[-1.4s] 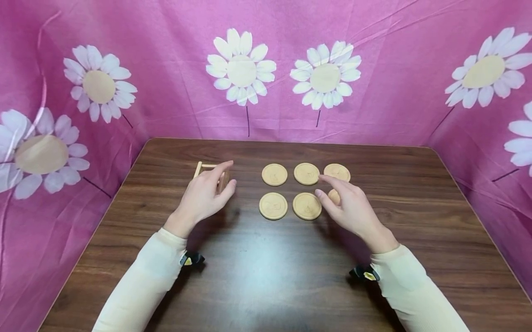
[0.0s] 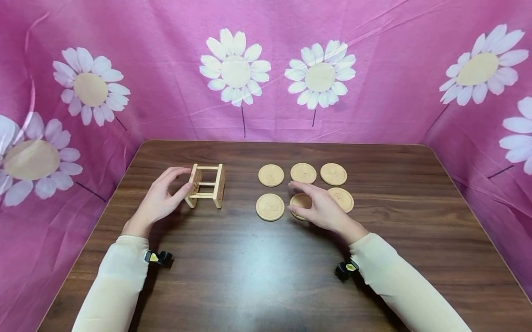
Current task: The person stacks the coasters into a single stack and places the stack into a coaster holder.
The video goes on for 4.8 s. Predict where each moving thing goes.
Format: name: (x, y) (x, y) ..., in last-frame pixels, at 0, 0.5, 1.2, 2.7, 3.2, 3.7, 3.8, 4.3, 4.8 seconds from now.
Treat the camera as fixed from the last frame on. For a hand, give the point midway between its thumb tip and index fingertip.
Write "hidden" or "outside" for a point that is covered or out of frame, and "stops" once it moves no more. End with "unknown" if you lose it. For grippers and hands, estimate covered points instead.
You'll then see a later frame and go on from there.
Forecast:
round wooden coaster: (270, 207) (270, 207) (270, 206) (292, 201) (302, 202) stops
right hand: (295, 196) (284, 202) (279, 206) (303, 202) (313, 204) (316, 206) (314, 205) (315, 206) (316, 200)

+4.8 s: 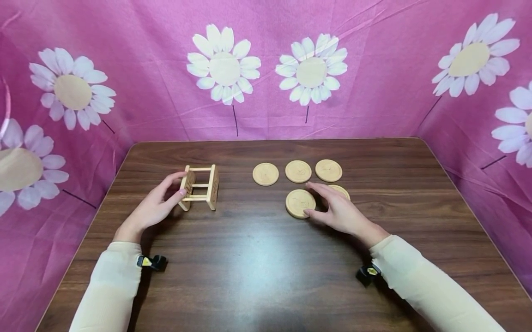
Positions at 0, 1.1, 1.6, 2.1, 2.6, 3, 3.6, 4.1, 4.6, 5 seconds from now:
right hand: (311, 198) (300, 185) (292, 180) (284, 174) (278, 173) (275, 172) (273, 172) (272, 173) (274, 171) (280, 167)

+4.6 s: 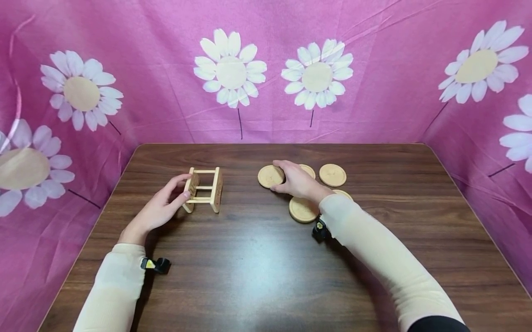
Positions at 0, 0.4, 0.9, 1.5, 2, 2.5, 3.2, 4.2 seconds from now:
round wooden coaster: (271, 176) (276, 172) (281, 177) (289, 183) (297, 189) (300, 197) (303, 202) (304, 205)
right hand: (278, 174) (284, 171) (290, 176) (297, 184) (306, 189) (310, 197) (312, 203) (314, 206)

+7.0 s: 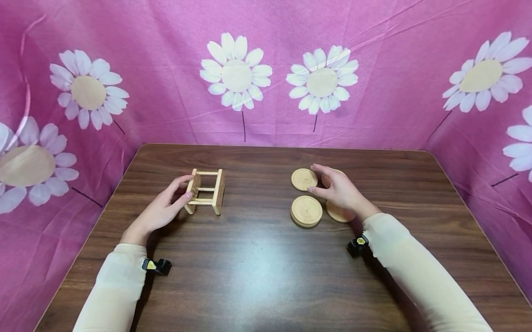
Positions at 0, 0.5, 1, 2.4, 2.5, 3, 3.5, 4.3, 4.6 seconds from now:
round wooden coaster: (304, 179) (304, 179) (304, 179) (308, 179) (309, 179) (311, 179) (313, 181) (313, 187) (313, 190)
right hand: (317, 178) (315, 177) (313, 177) (316, 178) (317, 178) (320, 179) (323, 181) (323, 189) (322, 190)

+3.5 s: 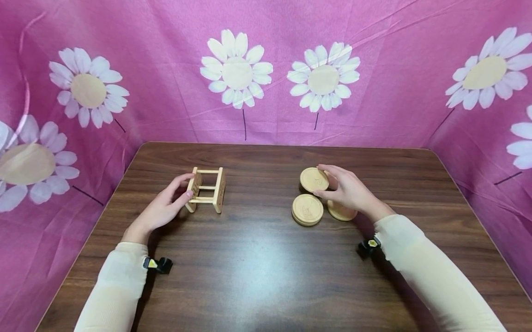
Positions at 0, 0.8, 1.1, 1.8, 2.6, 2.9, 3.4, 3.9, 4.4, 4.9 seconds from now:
round wooden coaster: (314, 180) (314, 186) (314, 189) (314, 196) (310, 204) stops
right hand: (324, 179) (324, 187) (324, 189) (324, 197) (319, 206) (318, 208) (318, 207) (327, 204) (337, 203) (344, 203)

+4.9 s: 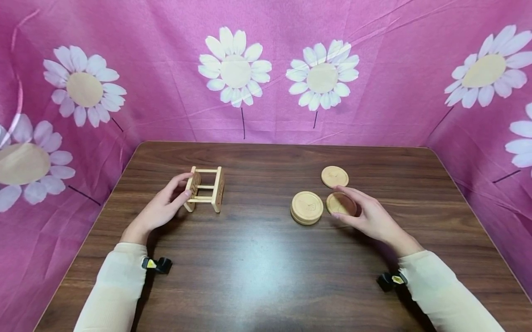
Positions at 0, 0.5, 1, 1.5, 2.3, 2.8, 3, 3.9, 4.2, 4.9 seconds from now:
round wooden coaster: (341, 205) (341, 205) (341, 205) (341, 205) (342, 204) (340, 202) (339, 202) (336, 198) (329, 199) (316, 201)
right hand: (343, 202) (347, 203) (350, 206) (352, 206) (352, 205) (351, 204) (351, 204) (347, 200) (341, 201) (329, 203)

